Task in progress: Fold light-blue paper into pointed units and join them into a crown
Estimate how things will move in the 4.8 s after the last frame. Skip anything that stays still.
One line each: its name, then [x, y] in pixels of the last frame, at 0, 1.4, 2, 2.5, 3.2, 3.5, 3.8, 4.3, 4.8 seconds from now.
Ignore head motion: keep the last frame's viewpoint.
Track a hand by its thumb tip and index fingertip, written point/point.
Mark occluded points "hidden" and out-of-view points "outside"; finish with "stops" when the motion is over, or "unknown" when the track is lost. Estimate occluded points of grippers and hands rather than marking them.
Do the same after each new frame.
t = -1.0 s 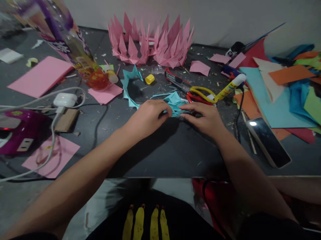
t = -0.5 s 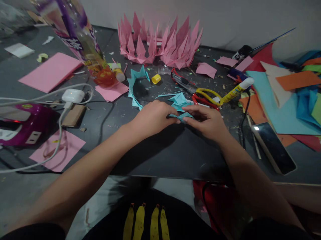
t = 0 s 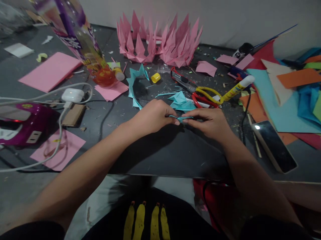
light-blue paper crown band: [134, 99] [132, 96] [133, 98] [132, 100] [129, 103] [123, 98] [123, 97] [127, 109] [127, 109]
folded light-blue paper unit: hidden hidden hidden hidden hidden [187, 106] [188, 107] [185, 118] [185, 136]
left hand: [176, 121]/[178, 122] [178, 121]/[178, 122] [177, 121]/[176, 124] [174, 124]/[175, 127] [167, 126]/[167, 126] [155, 112]/[157, 112] [159, 113]/[161, 110] [176, 118]/[178, 117] [177, 132]/[182, 134]
right hand: [184, 121]/[180, 119] [185, 119]/[183, 118] [183, 122]/[180, 119] [180, 126]/[183, 120] [193, 109]/[195, 102] [193, 106]/[192, 108] [194, 106]/[195, 105] [190, 112]/[190, 113] [226, 90]/[244, 91]

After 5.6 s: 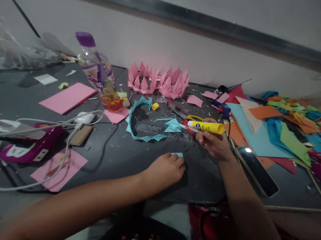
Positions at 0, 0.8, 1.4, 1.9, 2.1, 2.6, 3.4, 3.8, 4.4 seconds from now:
yellow glue stick: [207, 127] [192, 145] [191, 143] [187, 145] [188, 145] [189, 143] [209, 131] [208, 131] [203, 134]
folded light-blue paper unit: [179, 157] [184, 159] [183, 159] [183, 162] [183, 161] [183, 160] [181, 155] [173, 163] [179, 153]
left hand: [178, 171]/[179, 169] [179, 178]/[181, 171] [180, 178]/[183, 169] [182, 180]/[184, 172] [182, 180]/[184, 172] [181, 180]/[184, 172] [181, 161]/[173, 153] [170, 165]/[167, 157] [172, 151]/[173, 152]
right hand: [204, 129]/[198, 123] [187, 150]/[188, 147] [185, 150]/[187, 146] [183, 150]/[185, 145] [184, 149]/[186, 145] [184, 148]/[184, 142] [201, 130]/[203, 128] [197, 133]/[201, 128] [197, 133]/[197, 130]

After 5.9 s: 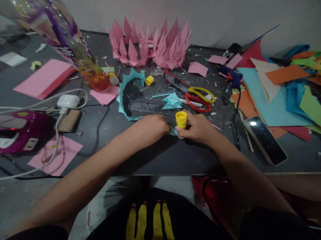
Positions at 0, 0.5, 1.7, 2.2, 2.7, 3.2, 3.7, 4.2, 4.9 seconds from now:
yellow glue stick: [181, 122] [239, 77] [229, 91] stops
folded light-blue paper unit: [173, 132] [178, 113] [175, 111] [177, 107] [182, 108] [171, 115] [167, 116] [165, 117] [164, 117]
left hand: [168, 131]/[168, 136] [173, 118]/[170, 119] [177, 114]/[172, 115] [176, 112]/[170, 114] [171, 113]/[169, 111] [161, 123]/[160, 118] stops
right hand: [175, 130]/[176, 121] [243, 83]/[244, 82] [214, 94]/[228, 90] [248, 82]/[294, 66] [181, 110]/[181, 110] [177, 114]/[172, 115] [172, 117]/[167, 115] [170, 117]/[165, 116] [168, 118]/[163, 117]

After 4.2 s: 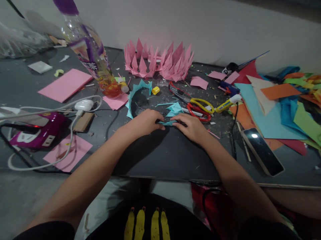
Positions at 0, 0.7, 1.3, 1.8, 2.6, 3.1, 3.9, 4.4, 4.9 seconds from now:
left hand: [163, 128]/[164, 124] [163, 129]/[164, 124] [164, 128]/[165, 124] [164, 127]/[164, 125] [165, 125]/[168, 126] [165, 126]/[166, 130] [166, 127]/[164, 129] [164, 121]/[170, 115] [168, 109]/[169, 110]
right hand: [173, 124]/[169, 122] [171, 125]/[167, 124] [171, 125]/[167, 124] [171, 125]/[165, 124] [171, 125]/[168, 125] [172, 126]/[168, 128] [172, 127]/[171, 128] [251, 96]/[258, 96] [218, 103]/[224, 100]

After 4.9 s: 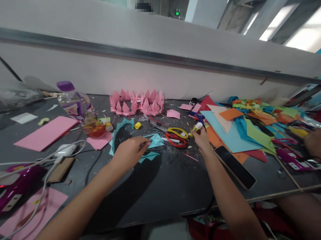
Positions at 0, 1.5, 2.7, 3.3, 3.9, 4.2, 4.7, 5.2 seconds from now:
yellow glue stick: [196, 129] [181, 134] [168, 153] [186, 132] [186, 133] [180, 140] [177, 144] [167, 154]
folded light-blue paper unit: [155, 141] [167, 172] [166, 171] [167, 173] [169, 176] [167, 174] [168, 164] [164, 164]
left hand: [148, 143]/[151, 143] [170, 162]/[169, 160] [167, 161]/[167, 157] [173, 165]/[172, 165] [166, 174]/[170, 175] [165, 181]/[169, 177] [167, 168]/[163, 165] [162, 163]/[164, 164]
right hand: [191, 130]/[195, 127] [185, 133]/[184, 129] [170, 156]/[172, 153] [189, 128]/[187, 129] [190, 128]/[187, 129] [183, 135]/[178, 134] [178, 144]/[175, 138] [167, 162]/[164, 155]

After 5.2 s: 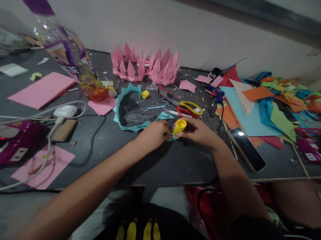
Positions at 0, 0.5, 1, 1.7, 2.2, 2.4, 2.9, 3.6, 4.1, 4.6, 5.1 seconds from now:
yellow glue stick: [179, 127] [179, 129] [178, 129] [179, 129] [199, 113] [199, 113] [180, 125] [169, 133] [228, 101] [232, 94] [211, 101]
folded light-blue paper unit: [171, 138] [172, 137] [171, 137] [174, 138] [173, 137] [173, 137] [170, 141] [169, 135] [169, 131] [161, 127] [162, 126]
left hand: [169, 136]/[171, 137] [168, 136]/[171, 139] [168, 136]/[172, 138] [168, 136]/[172, 133] [168, 136]/[173, 130] [169, 137]/[170, 135] [164, 140]/[164, 141] [162, 141]/[161, 142] [165, 131]/[164, 134] [161, 120]/[156, 121] [163, 122]/[157, 121]
right hand: [177, 136]/[174, 128] [176, 138]/[172, 129] [175, 139]/[173, 130] [177, 135]/[173, 127] [197, 114]/[196, 106] [198, 112]/[196, 106] [177, 127]/[175, 120] [164, 141]/[165, 132] [236, 97]/[229, 99] [237, 96]/[226, 100] [200, 106]/[207, 103]

